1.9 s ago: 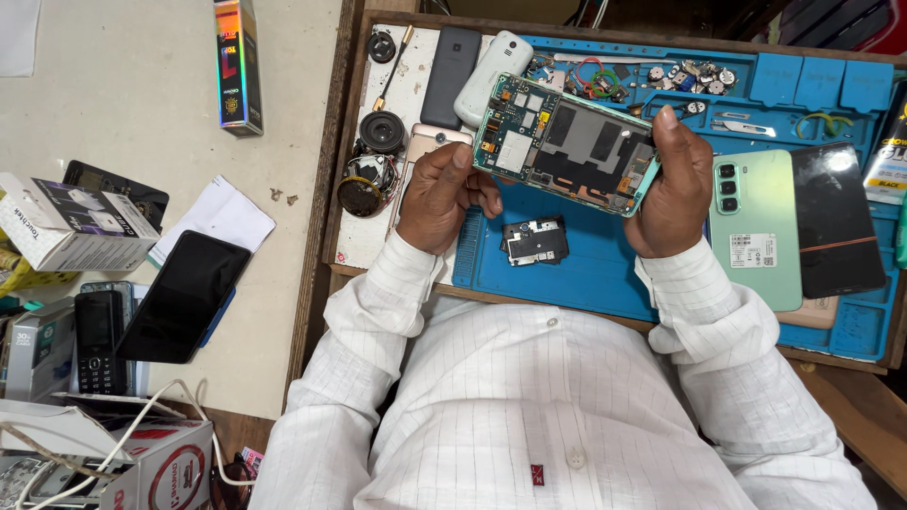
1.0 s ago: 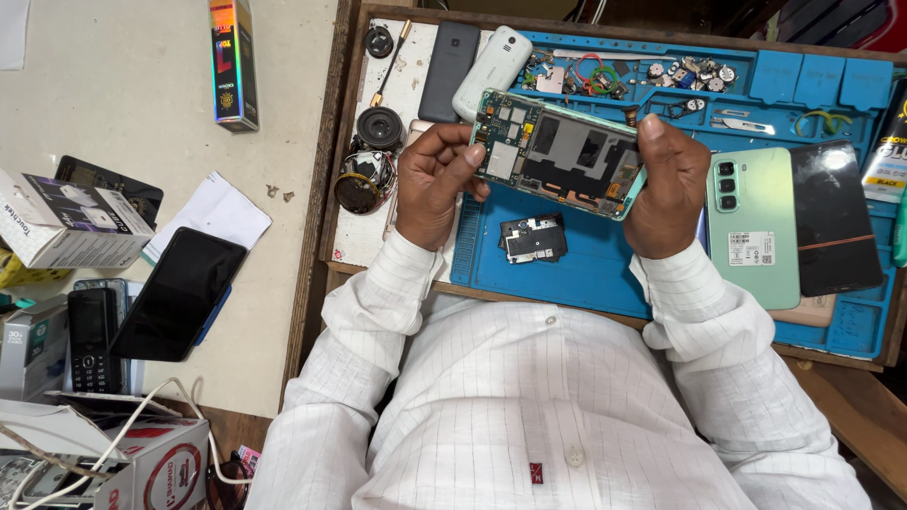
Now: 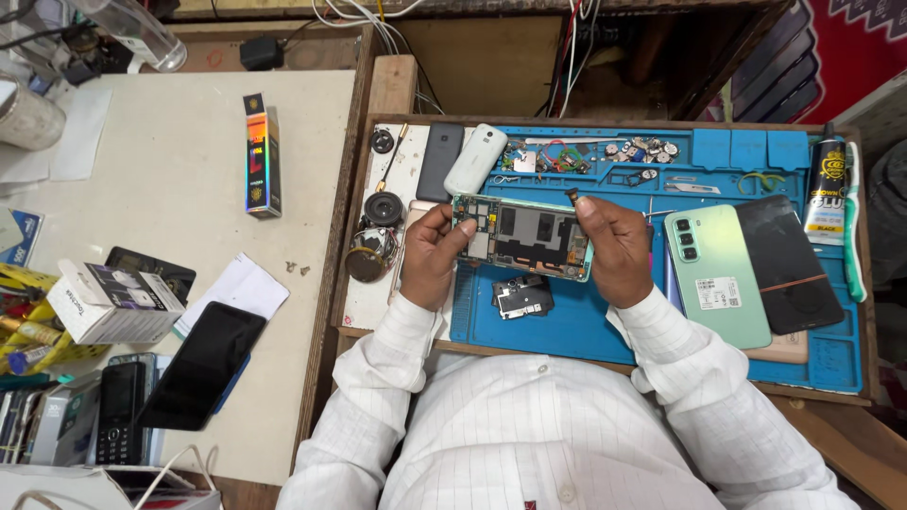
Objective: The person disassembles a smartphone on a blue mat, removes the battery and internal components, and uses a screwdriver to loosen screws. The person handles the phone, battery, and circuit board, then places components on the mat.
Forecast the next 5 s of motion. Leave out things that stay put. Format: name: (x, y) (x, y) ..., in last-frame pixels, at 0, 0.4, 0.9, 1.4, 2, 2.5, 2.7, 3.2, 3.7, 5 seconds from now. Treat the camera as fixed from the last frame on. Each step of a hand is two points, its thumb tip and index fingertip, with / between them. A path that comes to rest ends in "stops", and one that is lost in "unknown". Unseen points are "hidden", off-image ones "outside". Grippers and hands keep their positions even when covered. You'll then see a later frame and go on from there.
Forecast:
opened green smartphone chassis: (523, 237) (518, 237) (515, 237) (491, 214) (490, 211) (487, 205) stops
copper precision screwdriver: (574, 198) (570, 200) (565, 202) (569, 256) (567, 241) (564, 231) (562, 229) (567, 214) (568, 214) (568, 222)
left hand: (472, 224)/(477, 214) (469, 223)/(477, 213) (467, 220)/(475, 214) (440, 207)/(447, 205) (437, 208)/(442, 209) (433, 205)/(437, 202) stops
right hand: (586, 205)/(570, 235) (582, 207)/(564, 238) (570, 208)/(572, 244) (554, 218)/(546, 231) (567, 205)/(547, 227) (562, 208)/(541, 212) (563, 207)/(542, 212) (557, 218)/(557, 187) (557, 219)/(558, 186) (553, 230)/(552, 195)

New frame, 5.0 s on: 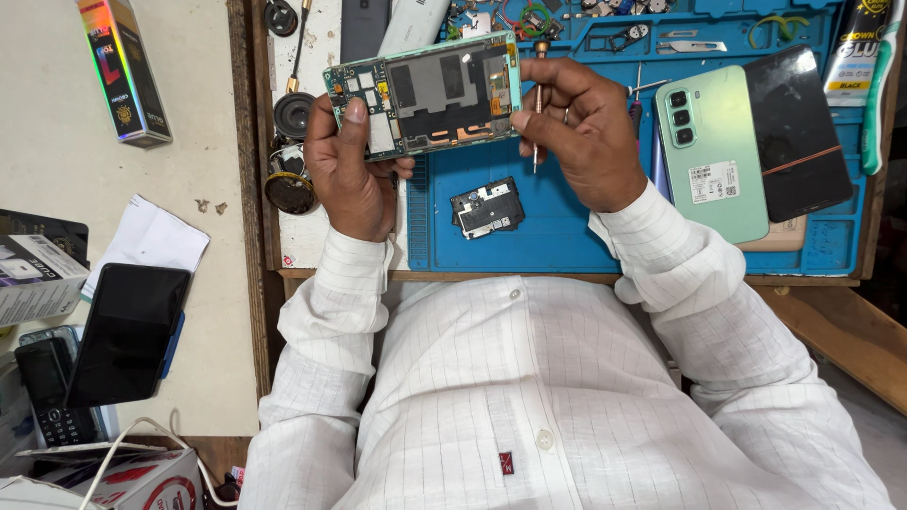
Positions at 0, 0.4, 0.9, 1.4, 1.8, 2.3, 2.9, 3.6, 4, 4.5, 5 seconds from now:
opened green smartphone chassis: (424, 96) (425, 96) (399, 92) (407, 110) (420, 112) (455, 139) (459, 208) (458, 202) (460, 204) (479, 197) (510, 206)
copper precision screwdriver: (539, 108) (538, 105) (569, 190) (503, 152) (556, 168) (612, 162) (525, 90) (456, 81) (457, 85) (519, 102) (569, 136)
black motherboard cover plate: (488, 208) (488, 208) (488, 208) (488, 208) (515, 194) (665, 104) (499, 171) (455, 159) (455, 161) (471, 155) (513, 199)
left hand: (354, 103)/(362, 97) (350, 101)/(360, 79) (325, 101)/(338, 84) (327, 106)/(341, 91) (339, 106)/(351, 90) (385, 114)/(394, 77) (384, 136)/(452, 119) (363, 153)/(463, 105) (363, 146)/(466, 110) (470, 175)/(489, 125) (519, 219)/(507, 200)
right hand: (520, 120)/(515, 70) (528, 105)/(514, 68) (580, 217)/(555, 204) (491, 236)/(495, 162) (514, 237)/(538, 171) (726, 125)/(612, 160) (512, 207)/(512, 123) (479, 194)/(443, 112) (477, 197)/(444, 117) (485, 183)/(473, 84) (548, 186)/(549, 165)

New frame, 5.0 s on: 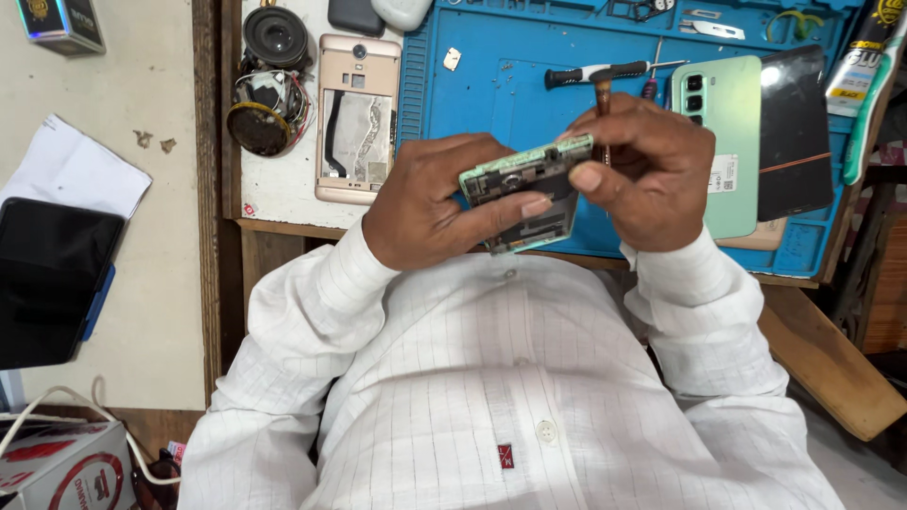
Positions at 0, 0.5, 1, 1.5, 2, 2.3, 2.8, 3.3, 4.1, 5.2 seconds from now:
opened green smartphone chassis: (527, 191) (544, 207) (550, 162) (530, 156) (532, 154) (540, 147) (552, 163) (563, 153) (536, 155) (537, 174)
copper precision screwdriver: (604, 120) (625, 150) (624, 54) hidden hidden hidden (563, 64) (586, 55) (538, 70) (533, 99)
black motherboard cover plate: (522, 181) (539, 216) (551, 121) (520, 100) (507, 100) (516, 93) (533, 121) (544, 106) (510, 121) (497, 153)
left hand: (540, 208)/(524, 184) (554, 234)/(548, 204) (516, 152)/(536, 148) (486, 109)/(506, 133) (461, 91)/(462, 130) (478, 102)/(487, 140) (508, 139)/(523, 149) (486, 161)/(477, 144) (475, 144)/(447, 137) (482, 170)/(489, 89)
right hand: (575, 174)/(572, 149) (586, 211)/(590, 175) (606, 96)/(597, 115) (564, 100)/(565, 137) (557, 98)/(544, 131) (568, 93)/(556, 127) (566, 96)/(570, 126) (575, 86)/(590, 126) (542, 97)/(547, 126) (502, 143)/(520, 120)

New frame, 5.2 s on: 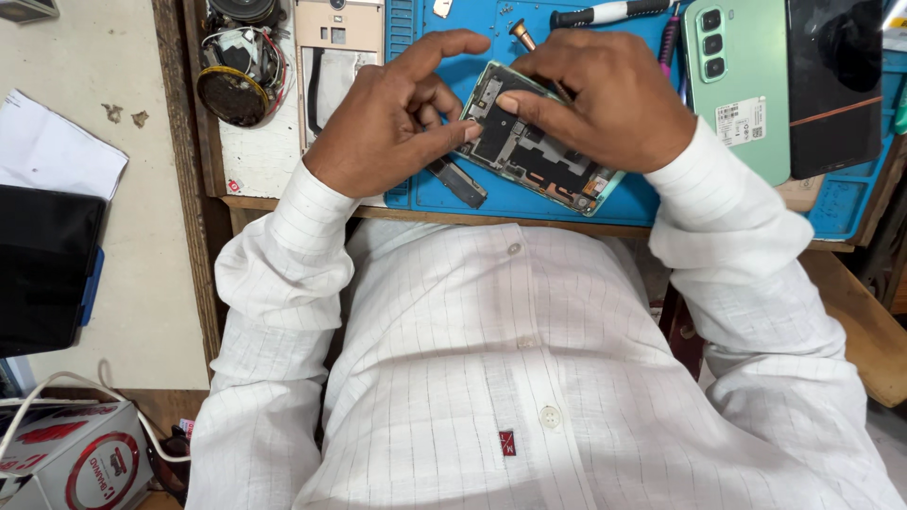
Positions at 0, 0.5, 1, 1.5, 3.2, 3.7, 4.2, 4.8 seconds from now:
opened green smartphone chassis: (541, 139) (539, 145) (528, 142) (544, 109) (598, 93) (607, 85) (529, 124) (525, 128)
copper precision screwdriver: (536, 51) (586, 84) (597, 156) (612, 119) (671, 64) (690, 61) (577, 75) (572, 72)
black motherboard cover plate: (496, 116) (492, 123) (485, 124) (509, 82) (581, 73) (593, 69) (498, 110) (486, 119)
left hand: (480, 136)/(484, 41) (488, 138)/(484, 70) (464, 171)/(472, 64) (481, 144)/(500, 7) unknown
right hand: (502, 105)/(522, 77) (602, 39)/(574, 34) (593, 156)/(575, 134) (598, 124)/(589, 98) (562, 142)/(656, 29) (576, 147)/(683, 25) (516, 163)/(559, 55) (508, 179)/(553, 49)

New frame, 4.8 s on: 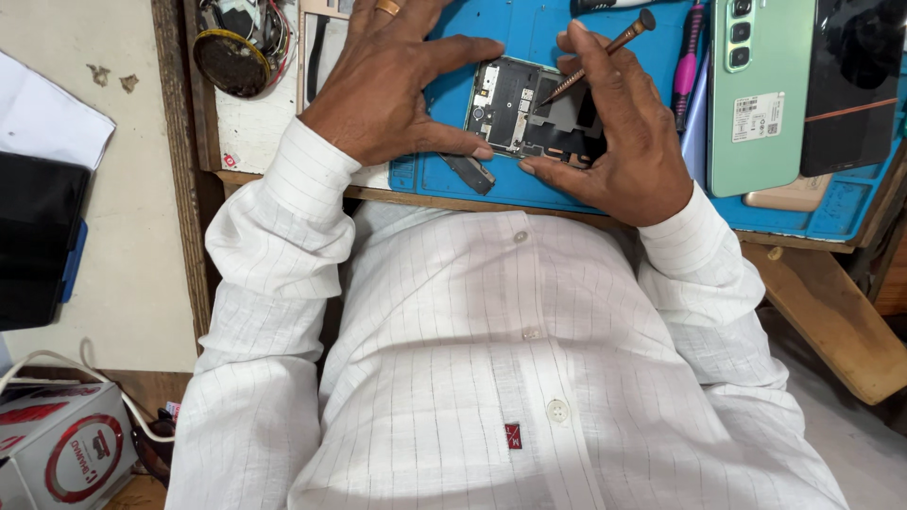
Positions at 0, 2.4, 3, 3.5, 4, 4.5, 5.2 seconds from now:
copper precision screwdriver: (595, 61) hidden outside outside (545, 9) outside outside
left hand: (479, 165)/(492, 52) (480, 154)/(479, 75) (494, 105)/(478, 43) (486, 82)/(473, 35) (507, 88)/(495, 58) (490, 86)/(476, 80) (501, 68)/(495, 49)

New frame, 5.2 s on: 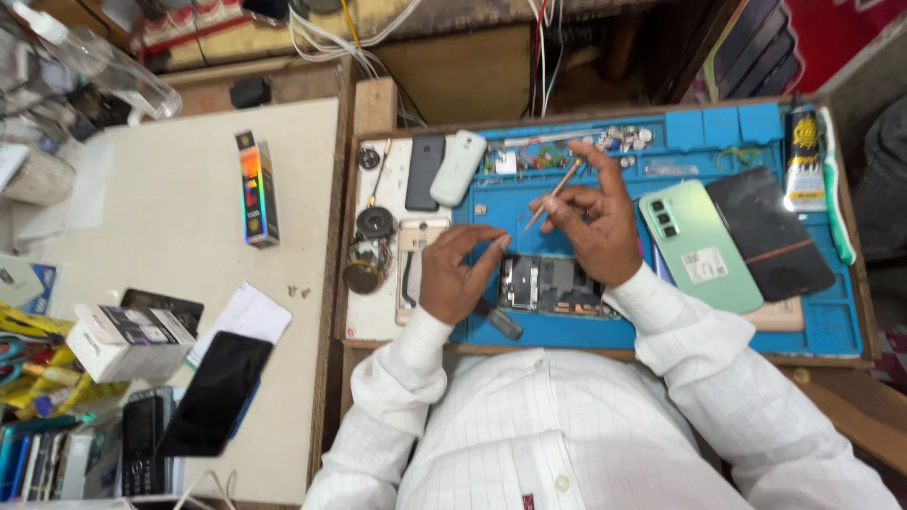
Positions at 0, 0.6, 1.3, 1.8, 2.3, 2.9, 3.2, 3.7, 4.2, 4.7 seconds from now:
copper precision screwdriver: (556, 191) (540, 212) (539, 213) (539, 211) (539, 211) (539, 214) (539, 213) (539, 217) (535, 226) (531, 229)
left hand: (505, 242)/(501, 233) (518, 251)/(502, 253) (516, 251)/(502, 255) (515, 249)/(507, 245) stops
right hand: (550, 201)/(572, 145) (534, 225)/(555, 173) (532, 224)/(557, 178) (541, 219)/(576, 164) (538, 219)/(567, 173) (540, 221)/(570, 173) (539, 221)/(573, 172) (538, 225)/(564, 182) (528, 235)/(544, 204) (525, 236)/(538, 209)

